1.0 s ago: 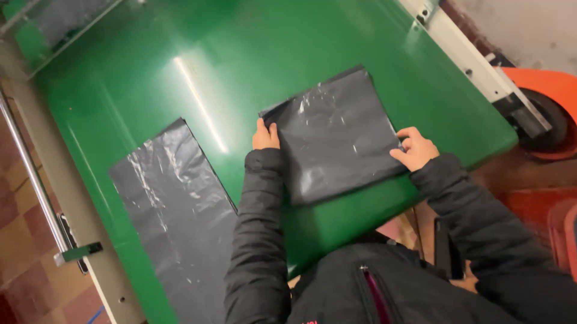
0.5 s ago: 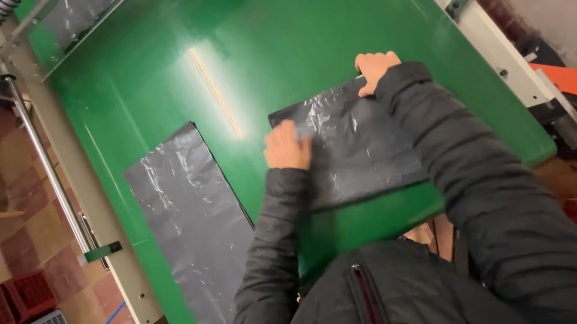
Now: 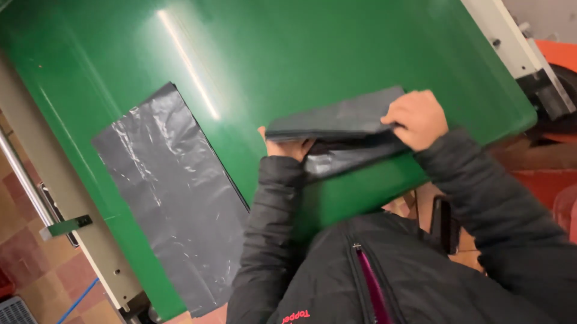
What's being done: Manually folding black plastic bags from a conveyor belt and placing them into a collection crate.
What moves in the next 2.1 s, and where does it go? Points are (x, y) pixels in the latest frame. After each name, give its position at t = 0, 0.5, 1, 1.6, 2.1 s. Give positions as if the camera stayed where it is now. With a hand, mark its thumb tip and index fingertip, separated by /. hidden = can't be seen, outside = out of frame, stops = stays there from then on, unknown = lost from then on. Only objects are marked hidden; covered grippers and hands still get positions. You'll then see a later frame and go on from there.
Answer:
folded black plastic bag: (341, 131) (353, 132) (371, 142) (385, 179) (385, 179)
left hand: (266, 124)/(298, 111) (317, 172)/(308, 156) (340, 132)/(343, 150) (330, 174)/(315, 172) (279, 320)/(260, 314)
right hand: (389, 122)/(385, 118) (395, 147)/(385, 138) (367, 176)/(362, 168) (399, 177)/(400, 167) (322, 284)/(299, 286)

